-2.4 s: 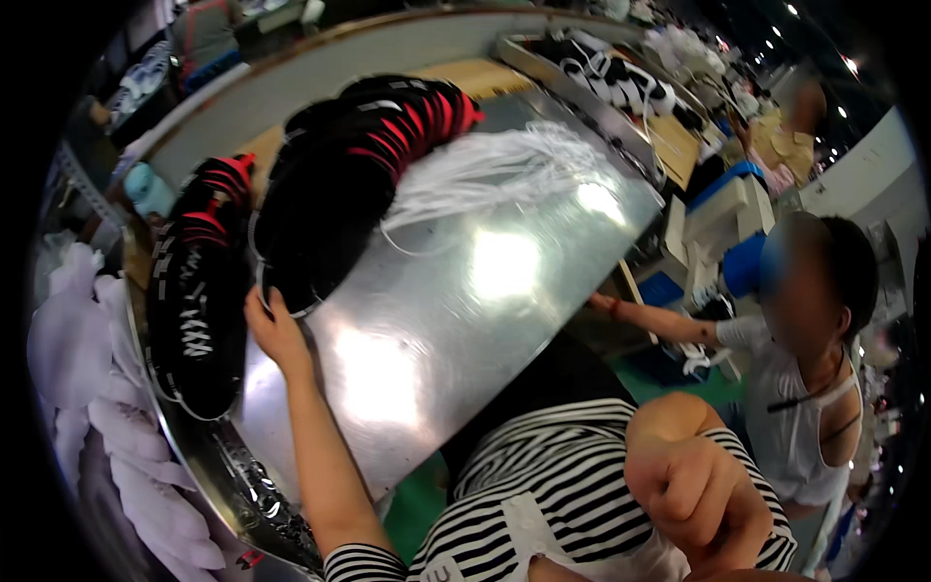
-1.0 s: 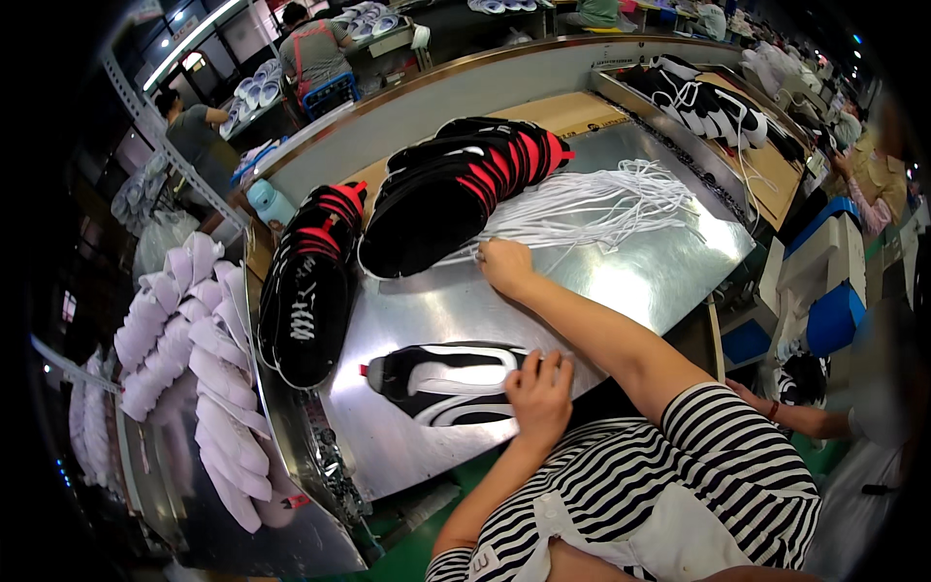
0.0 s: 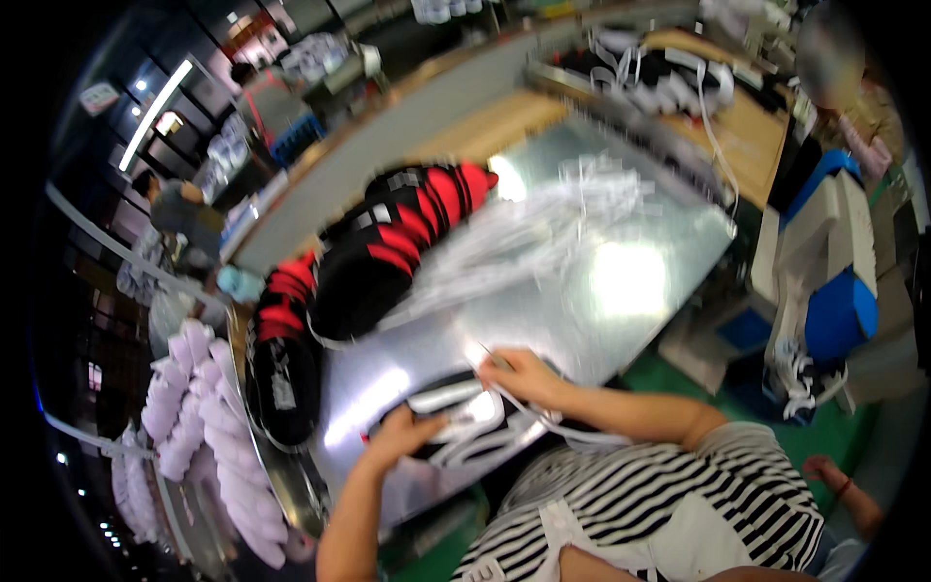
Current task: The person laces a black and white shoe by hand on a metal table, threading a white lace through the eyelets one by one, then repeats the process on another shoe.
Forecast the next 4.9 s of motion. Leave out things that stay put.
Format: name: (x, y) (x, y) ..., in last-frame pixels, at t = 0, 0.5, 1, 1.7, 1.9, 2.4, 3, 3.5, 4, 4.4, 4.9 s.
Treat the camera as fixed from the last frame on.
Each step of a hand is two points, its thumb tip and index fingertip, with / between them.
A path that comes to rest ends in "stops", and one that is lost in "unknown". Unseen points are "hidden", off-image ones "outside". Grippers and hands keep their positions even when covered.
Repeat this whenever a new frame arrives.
black and white shoe upper: (458, 419) (458, 392) (465, 369) (463, 387) (461, 393) (456, 422) (457, 388) (451, 374) (375, 322) (465, 384) (473, 391)
white shoelace: (553, 422) (549, 408) (531, 381) (519, 398) (521, 403) (528, 405) (505, 406) (504, 389) (460, 376) (517, 366) (494, 355)
small metal lacing awl: (498, 359) (501, 345) (526, 356) (528, 374) (526, 372) hidden hidden (529, 309) (537, 333) (543, 355) (501, 334)
left hand: (445, 414)/(440, 403) (468, 364)/(500, 367) (482, 365)/(510, 355) (492, 382)/(493, 372) (499, 387)/(503, 375) (501, 406)/(491, 389) (476, 390)/(484, 385) (476, 403)/(467, 391) (387, 362)/(382, 351) (488, 407)/(480, 395) (502, 384)/(487, 391)
right hand: (475, 370)/(476, 377) (483, 348)/(481, 345) (506, 366)/(510, 372) (521, 380)/(521, 370) (523, 378)/(523, 372) (490, 392)/(492, 372) (503, 358)/(507, 322) (508, 322)/(513, 313) (594, 453)/(593, 443) (526, 372)/(524, 365) (483, 345)/(483, 330)

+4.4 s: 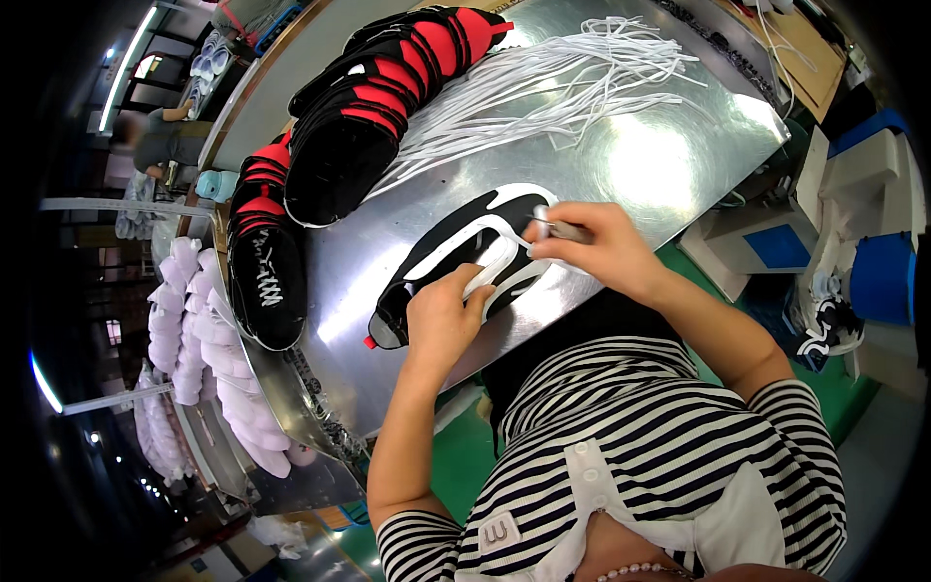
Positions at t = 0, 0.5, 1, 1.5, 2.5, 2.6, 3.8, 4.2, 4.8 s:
black and white shoe upper: (463, 259) (472, 268) (475, 256) (477, 255) (458, 268) (460, 271) (476, 261) (486, 257) (465, 248)
white shoelace: (527, 240) (498, 225) (502, 209) (504, 223) (525, 286) (532, 287) (495, 275) (395, 305) (515, 235)
small metal lacing awl: (561, 228) (508, 198) (534, 259) (545, 238) (569, 193) (566, 196) (585, 202) (589, 191) (548, 213)
left hand: (489, 288)/(481, 273) (507, 261)/(489, 268) (499, 247)/(484, 263) (512, 273)/(509, 260) (489, 269)/(503, 281) (501, 278)/(508, 290) (346, 292)/(345, 297) (276, 359)/(276, 361) (479, 226)/(476, 222)
right hand: (538, 249)/(535, 239) (484, 212)/(484, 192) (533, 265)/(540, 257) (521, 264)/(529, 250) (544, 224)/(546, 172) (542, 234)/(540, 179) (557, 222)/(559, 194) (567, 211)/(567, 190) (530, 226)/(524, 213)

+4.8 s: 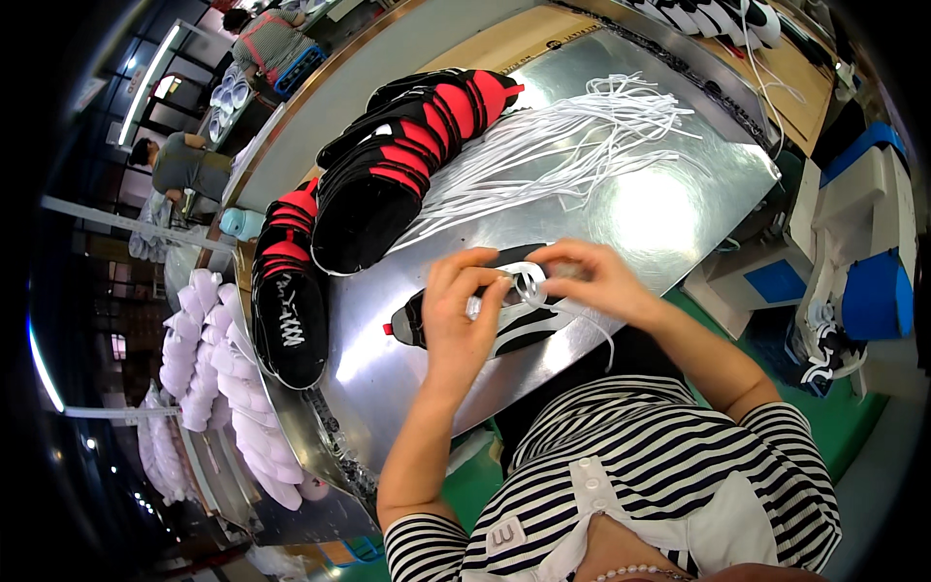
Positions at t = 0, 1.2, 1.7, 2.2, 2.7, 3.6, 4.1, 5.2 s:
black and white shoe upper: (487, 303) (505, 315) (507, 315) (517, 328) stops
white shoelace: (531, 291) (534, 302) (536, 312) (551, 325) (538, 320) (539, 329) (544, 311) (550, 319)
small metal lacing awl: (560, 271) hidden hidden (531, 273) (524, 267) (540, 290) (566, 296) (579, 311)
left hand: (500, 283)/(497, 280) (510, 298)/(510, 303) (515, 306)/(524, 322) (510, 314)/(520, 329) (509, 344)/(512, 341) (521, 351)/(517, 345) (521, 339)/(503, 327) (529, 351)/(523, 347)
right hand: (544, 282)/(539, 270) (539, 297)/(545, 280) (535, 302)/(539, 281) (542, 275)/(543, 264) (523, 276)/(527, 262) (537, 294)/(537, 286) (557, 302)/(559, 285) (572, 320)/(567, 306)

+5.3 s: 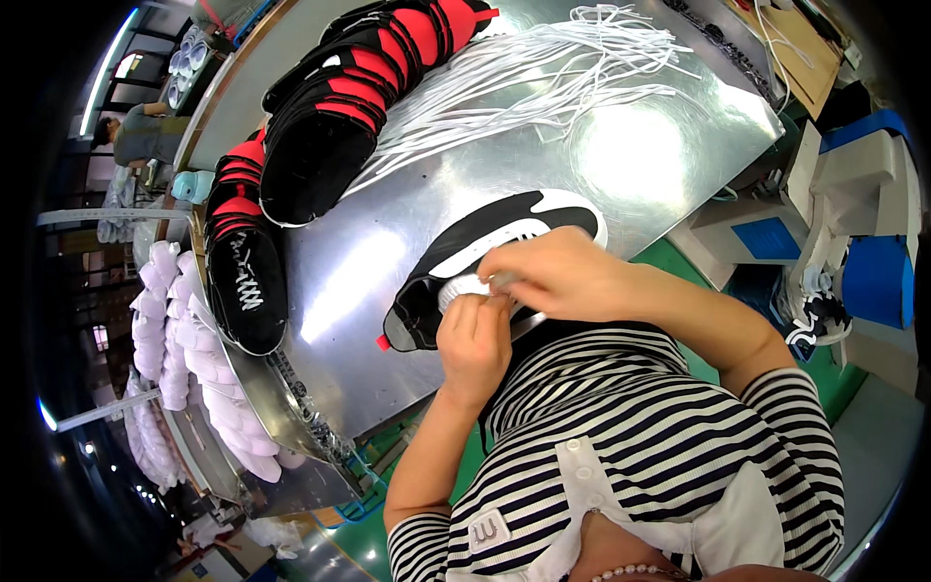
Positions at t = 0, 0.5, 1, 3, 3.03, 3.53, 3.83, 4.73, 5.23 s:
black and white shoe upper: (487, 262) (495, 280) (483, 287) (496, 252) (498, 253) (475, 235) (502, 225) (487, 255) (498, 248)
white shoelace: (512, 276) (527, 284) (529, 291) (527, 250) (527, 250) (501, 246) (514, 230) (525, 237) (529, 228)
small metal lacing awl: (505, 279) (546, 126) (501, 239) (563, 257) (557, 268) (551, 244) (556, 252) (540, 206) (573, 262)
left hand: (506, 304)/(502, 300) (508, 321)/(502, 313) (491, 272)/(459, 260) (514, 285)/(499, 260) (512, 281)/(498, 257) (510, 277)/(499, 261) (517, 273)/(504, 260) (522, 272)/(504, 262) (527, 267)/(499, 265)
right hand: (508, 290)/(496, 277) (498, 190)/(482, 164) (483, 254)/(483, 245) (557, 269)/(557, 250) (560, 296)/(555, 282) (532, 262)/(531, 250) (532, 274)/(533, 273) (523, 216)/(522, 203) (563, 267)/(568, 256)

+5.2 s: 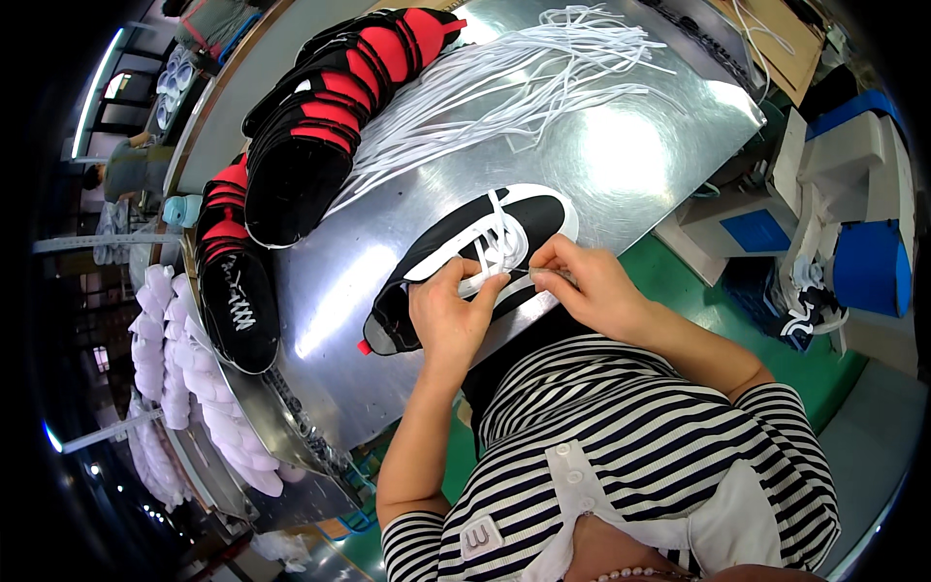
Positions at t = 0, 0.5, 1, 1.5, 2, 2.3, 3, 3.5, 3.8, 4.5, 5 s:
black and white shoe upper: (473, 262) (480, 265) (475, 261) (466, 279) (481, 280) (469, 282) (473, 281) (461, 283) (460, 277) (471, 281) (467, 291)
white shoelace: (503, 240) (503, 242) (492, 295) (478, 279) (512, 279) (510, 281) (510, 288) (481, 294) (488, 282) (504, 254) (485, 271)
small metal lacing awl: (547, 272) hidden hidden hidden hidden (524, 235) (518, 259) (519, 243) (520, 233) (522, 213) (512, 260)
left hand: (503, 278)/(476, 278) (514, 292)/(497, 290) (490, 300)/(482, 292) (489, 310)/(483, 303) (503, 316)/(496, 307) (487, 297)/(459, 266) (490, 277)/(451, 252) (467, 283)/(449, 257) (472, 281)/(450, 254) (477, 262)/(429, 234) (489, 271)/(463, 243)
right hand: (536, 278)/(542, 266) (518, 287)/(521, 277) (497, 273)/(484, 251) (485, 286)/(478, 266) (582, 31)/(576, 15) (504, 257)/(496, 247) (519, 268)/(527, 257) (478, 269)/(473, 245) (498, 263)/(489, 240) (514, 218)/(506, 205) (511, 256)/(495, 256)

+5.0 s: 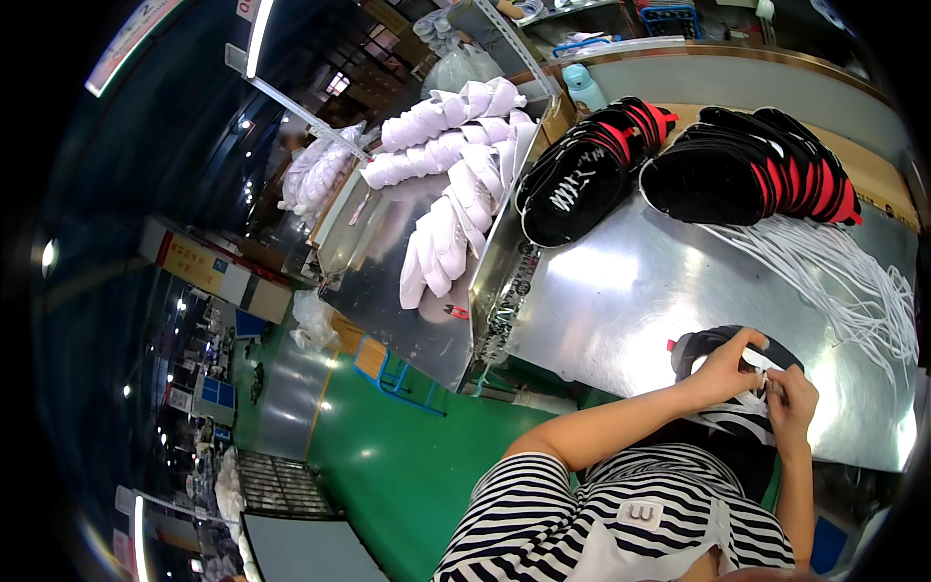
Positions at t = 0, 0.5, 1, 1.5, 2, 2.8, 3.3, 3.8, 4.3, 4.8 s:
black and white shoe upper: (735, 375) (762, 364) (759, 370) (758, 368) (760, 369) (754, 391) (743, 371) (732, 379) (744, 395) (753, 398)
white shoelace: (759, 378) (778, 376) (760, 377) (769, 373) (771, 377) (764, 402) (746, 397) (735, 395) (738, 419) (740, 423)
small metal lacing awl: (777, 390) (754, 414) (758, 410) (774, 395) (767, 422) (812, 366) (769, 429) (762, 411) (779, 420) (824, 411)
left hand: (759, 381)/(763, 348) (760, 348)/(760, 327) (738, 386)/(741, 368) (748, 393)/(744, 375) (750, 397)/(752, 379) (721, 416)/(717, 402) (709, 372)/(697, 330) (707, 383)/(719, 369) (715, 394)/(732, 385) (721, 395)/(740, 383)
right hand: (776, 387)/(776, 378) (745, 412)/(750, 401) (745, 402)/(748, 402) (764, 388)/(768, 384) (759, 415)/(764, 416) (803, 365)/(812, 357) (758, 421)/(763, 411) (750, 414)/(751, 396) (764, 430)/(759, 421) (798, 410)/(803, 401)

